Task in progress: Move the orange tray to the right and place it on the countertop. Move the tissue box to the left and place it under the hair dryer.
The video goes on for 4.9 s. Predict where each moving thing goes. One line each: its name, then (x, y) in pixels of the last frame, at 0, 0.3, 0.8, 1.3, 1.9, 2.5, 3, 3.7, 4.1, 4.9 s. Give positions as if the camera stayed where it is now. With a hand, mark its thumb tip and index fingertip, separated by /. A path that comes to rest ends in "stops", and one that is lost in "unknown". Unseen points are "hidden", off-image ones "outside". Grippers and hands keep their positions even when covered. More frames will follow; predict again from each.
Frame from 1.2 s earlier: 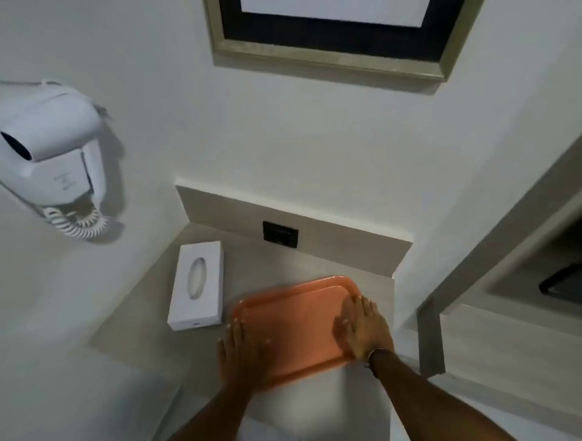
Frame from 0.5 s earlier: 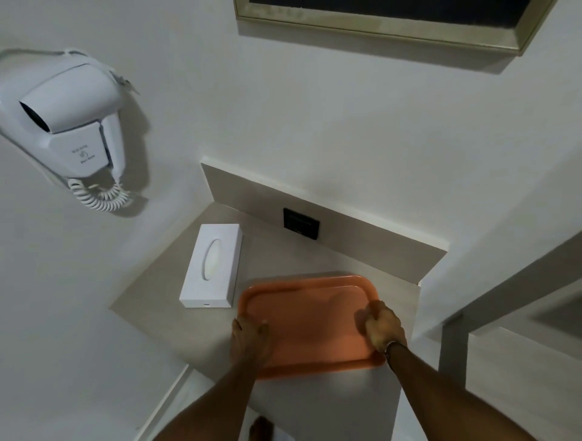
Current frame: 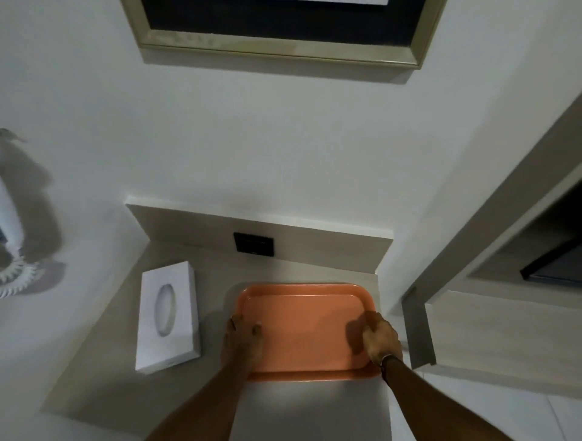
orange plastic tray: (306, 331) (316, 326) (315, 324) (317, 322) (320, 314) (326, 301) stops
white tissue box: (167, 315) (167, 315) (167, 315) (167, 315) (167, 315) (167, 315) (167, 315) (164, 312) (156, 302) (144, 276)
left hand: (257, 324)/(239, 316) (270, 307)/(248, 300) (273, 309)/(249, 293) (289, 373)/(277, 336) (296, 384)/(283, 345) (301, 365)/(288, 329) (214, 393)/(190, 358) (160, 348)/(131, 324) (151, 340)/(133, 315) (131, 307)/(120, 284)
right hand: (367, 329)/(366, 321) (376, 334)/(376, 325) (373, 333)/(382, 322) (327, 375)/(339, 348) (325, 387)/(335, 352) (330, 371)/(339, 335) (257, 390)/(270, 347) (167, 350)/(195, 317) (157, 340)/(176, 315) (141, 309)/(163, 291)

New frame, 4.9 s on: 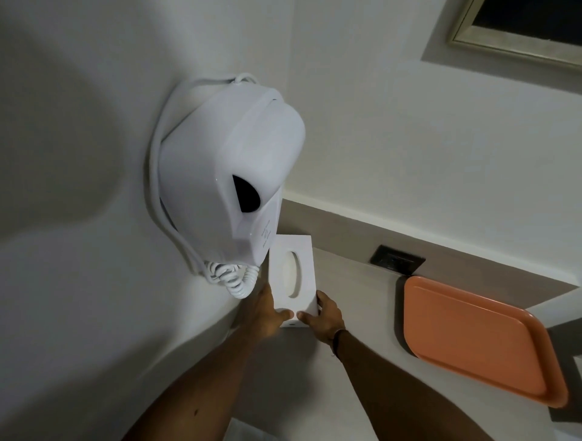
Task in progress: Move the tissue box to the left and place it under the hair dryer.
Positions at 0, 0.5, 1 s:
left hand: (294, 312)/(274, 283) (299, 348)/(293, 308) (279, 342)/(273, 300)
right hand: (296, 314)/(310, 296) (307, 342)/(301, 305) (288, 350)/(282, 304)

